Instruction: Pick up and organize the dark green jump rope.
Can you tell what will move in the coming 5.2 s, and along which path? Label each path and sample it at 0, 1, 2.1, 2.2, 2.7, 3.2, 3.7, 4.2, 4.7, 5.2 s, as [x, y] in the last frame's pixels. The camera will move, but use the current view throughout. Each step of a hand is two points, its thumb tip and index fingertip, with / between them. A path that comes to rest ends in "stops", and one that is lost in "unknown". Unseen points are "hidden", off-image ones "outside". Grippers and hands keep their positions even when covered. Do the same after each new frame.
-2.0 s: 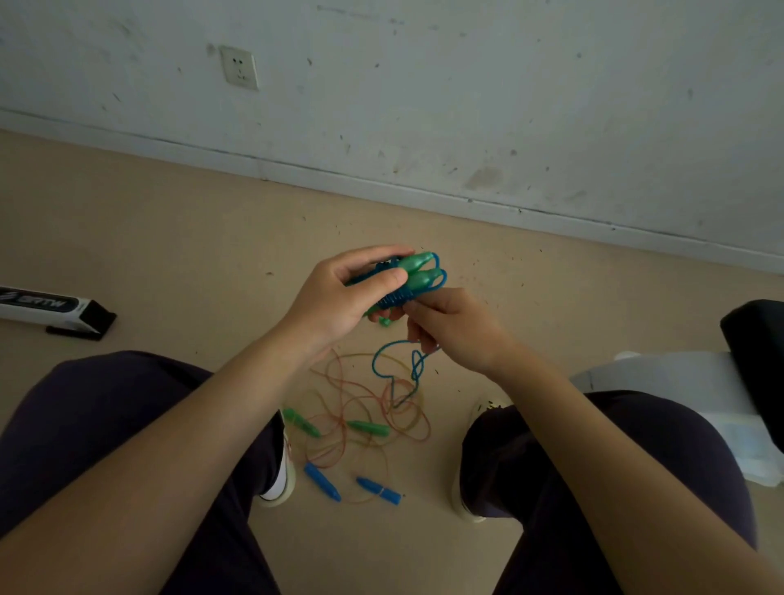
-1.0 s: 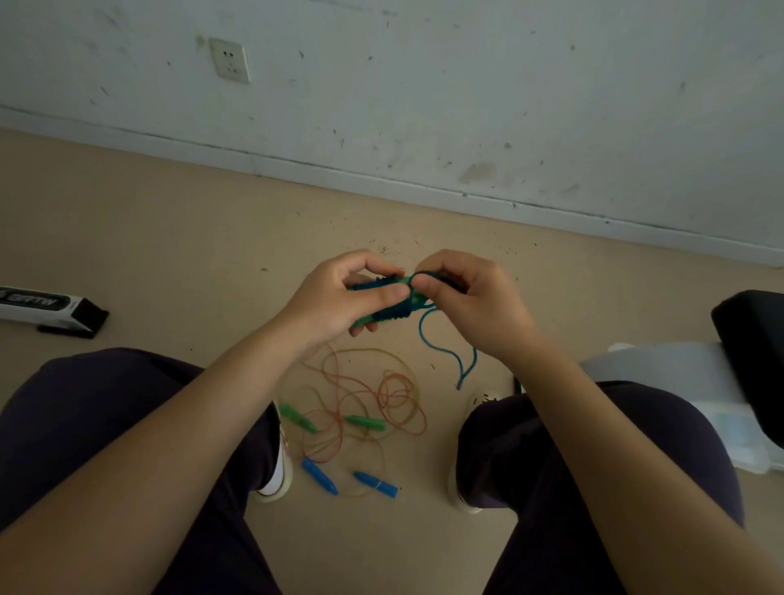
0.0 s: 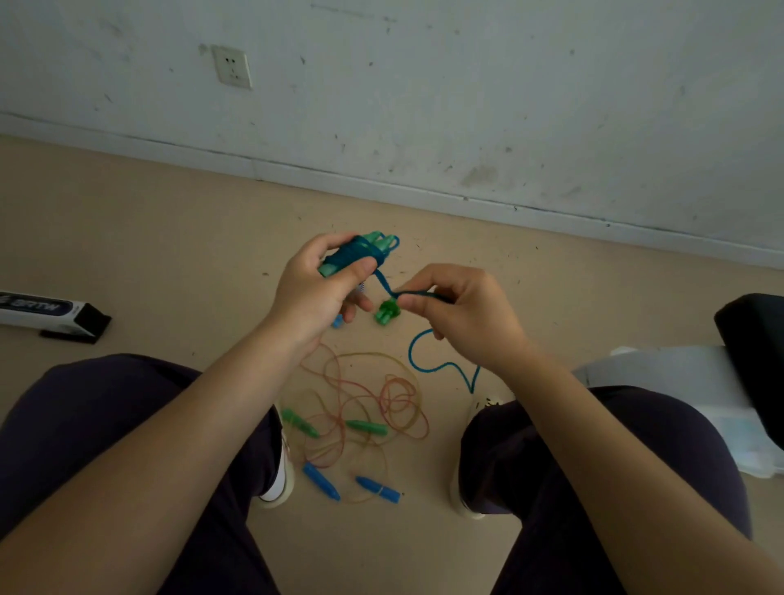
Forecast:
dark green jump rope with green handles: [359, 255] [398, 325] [383, 277] [377, 271] [378, 273] [372, 265] [368, 261] [370, 278] [393, 314] [388, 298]
left hand: [369, 263]/[358, 240] [421, 337]/[407, 317] [377, 263]/[400, 240] [377, 258]/[398, 240] [381, 257]/[394, 242] [396, 271]/[377, 249] [391, 267]/[382, 246] [392, 292]/[388, 244] [421, 336]/[427, 300] [411, 316]/[415, 287]
right hand: [399, 299]/[399, 300] [400, 313]/[426, 299] [417, 292]/[395, 303] [414, 288]/[394, 290] [401, 300]/[395, 278] [408, 291]/[394, 279] [396, 295]/[398, 305] [423, 282]/[422, 296] [409, 301]/[405, 308] [411, 288]/[414, 296]

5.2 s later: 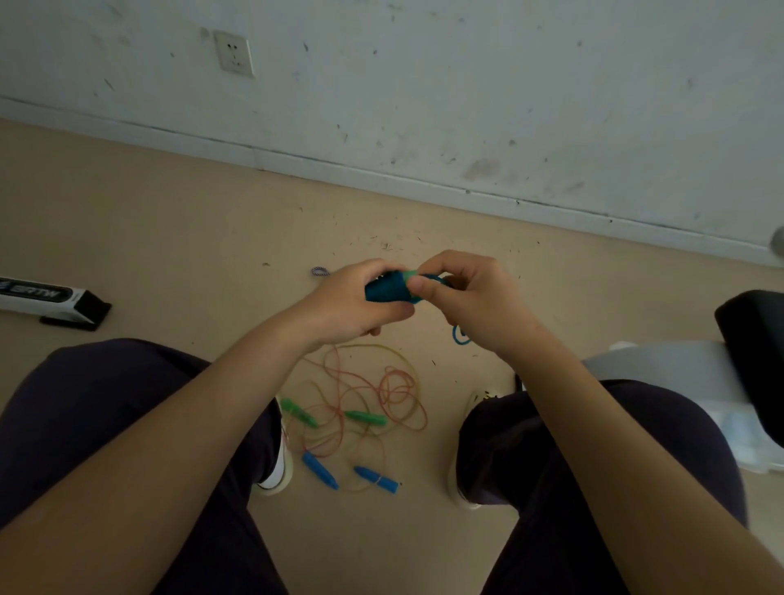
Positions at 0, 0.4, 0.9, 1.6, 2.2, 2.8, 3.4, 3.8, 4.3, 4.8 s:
dark green jump rope with green handles: [390, 287] [400, 312] [397, 322] [391, 312] [396, 346] [396, 352] [398, 339] [394, 355] [396, 346] [390, 349]
left hand: [413, 306]/[417, 277] [429, 317]/[427, 292] [428, 333]/[427, 309] [424, 302]/[412, 262] [426, 359]/[433, 295] [427, 356]/[432, 299] [426, 370]/[425, 344] [429, 362]/[425, 355] [420, 356]/[419, 345] [419, 365]/[416, 354]
right hand: [413, 278]/[416, 286] [406, 281]/[420, 290] [411, 281]/[431, 294] [416, 277]/[418, 270] [418, 288]/[412, 296] [396, 325]/[406, 324] [411, 306]/[410, 308] [413, 290]/[416, 295] [399, 330]/[409, 315] [420, 331]/[409, 328]

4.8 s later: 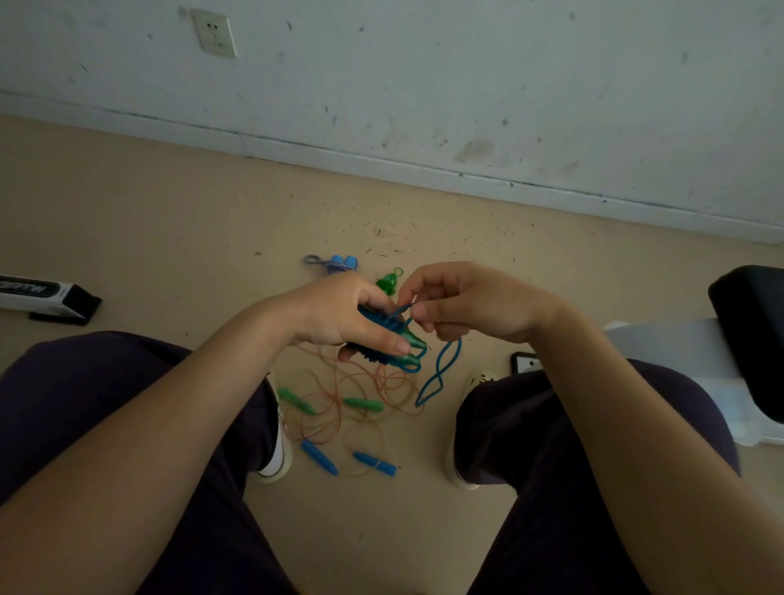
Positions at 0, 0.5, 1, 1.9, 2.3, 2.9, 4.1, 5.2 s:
dark green jump rope with green handles: [383, 334] [389, 329] [390, 302] [358, 233] [360, 236] [384, 291] [377, 284] [364, 255]
left hand: [412, 348]/[409, 337] [414, 356]/[408, 334] [414, 331]/[421, 231] [376, 243]/[361, 215] [376, 243]/[378, 206] [402, 311]/[403, 274] [410, 285]/[402, 275] [391, 258]/[383, 246]
right hand: [413, 315]/[402, 312] [391, 304]/[398, 294] [397, 272]/[427, 268] [393, 278]/[387, 297] [393, 262]/[389, 279] [406, 269]/[404, 281] [436, 228]/[438, 222] [409, 244]/[415, 246]

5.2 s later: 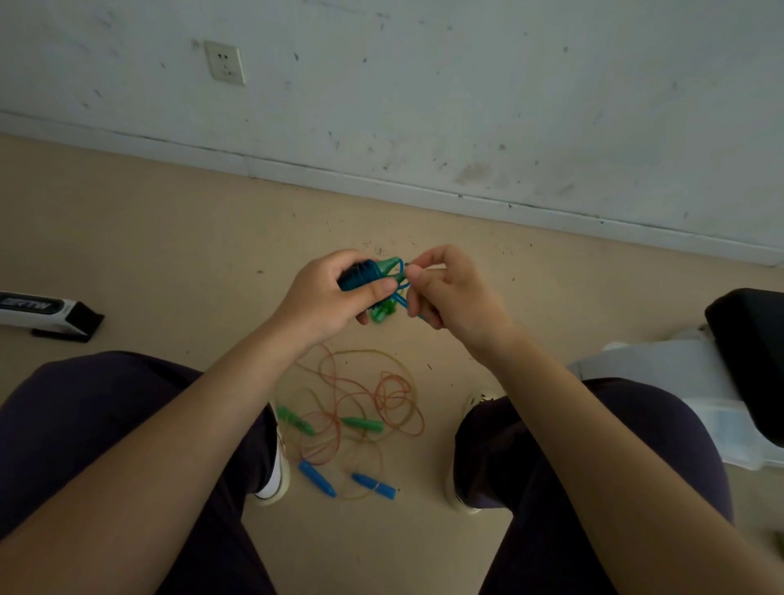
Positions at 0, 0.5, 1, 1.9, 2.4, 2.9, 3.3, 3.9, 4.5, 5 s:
dark green jump rope with green handles: [365, 277] [378, 286] [372, 282] [376, 288] [375, 284] [370, 283] [369, 282] [372, 291] [375, 313] [383, 310]
left hand: [392, 280]/[384, 268] [407, 303]/[400, 272] [400, 296]/[392, 268] [404, 305]/[396, 275] [403, 299]/[395, 273] [399, 298]/[390, 268] [398, 298]/[388, 267] [399, 314]/[400, 281] [402, 322]/[390, 306] [408, 323]/[399, 305]
right hand: [409, 267]/[415, 268] [408, 281]/[421, 280] [408, 284]/[410, 275] [412, 286]/[412, 277] [401, 286]/[420, 282] [401, 288]/[405, 285] [400, 288]/[412, 285] [401, 289]/[399, 305] [405, 283]/[412, 294] [434, 257]/[438, 270]

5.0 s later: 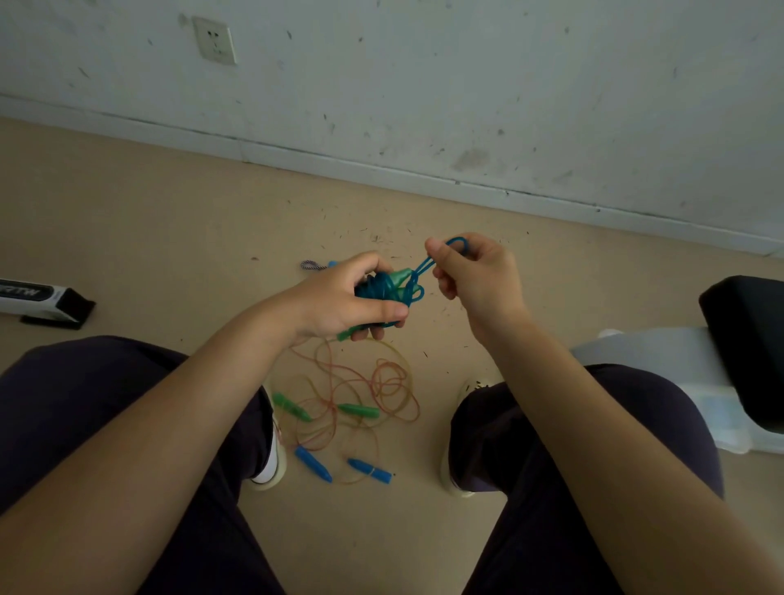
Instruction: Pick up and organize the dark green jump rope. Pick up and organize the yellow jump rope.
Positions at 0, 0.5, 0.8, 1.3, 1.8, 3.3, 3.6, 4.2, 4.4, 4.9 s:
dark green jump rope with green handles: [379, 296] [367, 323] [364, 327] [369, 321] [366, 333] [365, 296] [352, 297] stops
yellow jump rope with blue handles: [348, 432] [348, 432] [348, 432] [348, 432] [348, 432] [348, 432] [348, 432] [348, 421] [358, 376] [427, 289]
red jump rope with green handles: [350, 391] [350, 391] [350, 391] [350, 391] [350, 391] [350, 391] [350, 391] [354, 381] [370, 343] [400, 277]
left hand: [404, 309]/[395, 291] [418, 306]/[411, 306] [421, 308]/[406, 317] [418, 311]/[398, 318] [406, 303]/[405, 329] [366, 284]/[355, 284] [351, 313]/[334, 309] [352, 365]/[349, 370] [385, 332]/[384, 334] [403, 228]/[382, 266]
right hand: [431, 242]/[435, 256] [391, 270]/[395, 277] [391, 271]/[407, 281] [421, 246]/[425, 256] [404, 259]/[410, 273] [397, 274]/[397, 281] [386, 298]/[400, 297] [378, 356]/[390, 358] [384, 322]/[393, 329] [451, 218]/[444, 232]

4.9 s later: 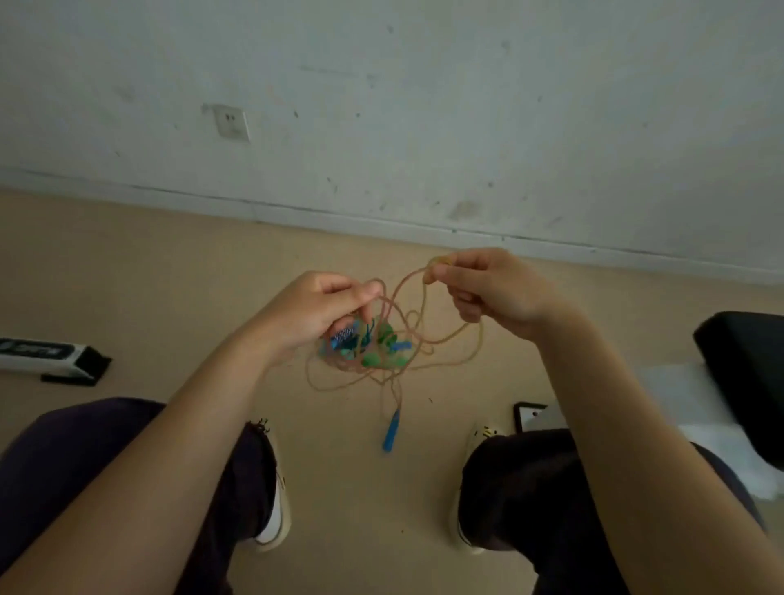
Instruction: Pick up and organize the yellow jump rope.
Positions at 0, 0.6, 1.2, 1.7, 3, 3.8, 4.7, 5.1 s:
yellow jump rope with blue handles: [410, 337] [392, 368] [390, 343] [363, 328] [357, 314] [376, 351] [364, 338] [362, 338]
red jump rope with green handles: [382, 329] [379, 447] [362, 466] stops
left hand: [388, 283]/[371, 317] [401, 314]/[400, 317] [423, 333]/[418, 311] [360, 311]/[356, 331] [348, 312]/[355, 328] [386, 330]/[389, 350] [372, 339]/[376, 355] [376, 335]/[381, 352]
right hand: [433, 271]/[428, 283] [403, 308]/[396, 325] [407, 299]/[395, 307] [443, 278]/[454, 307] [427, 308]/[426, 316] [381, 348]/[385, 350] [396, 329]/[394, 331] [390, 341]/[390, 319]

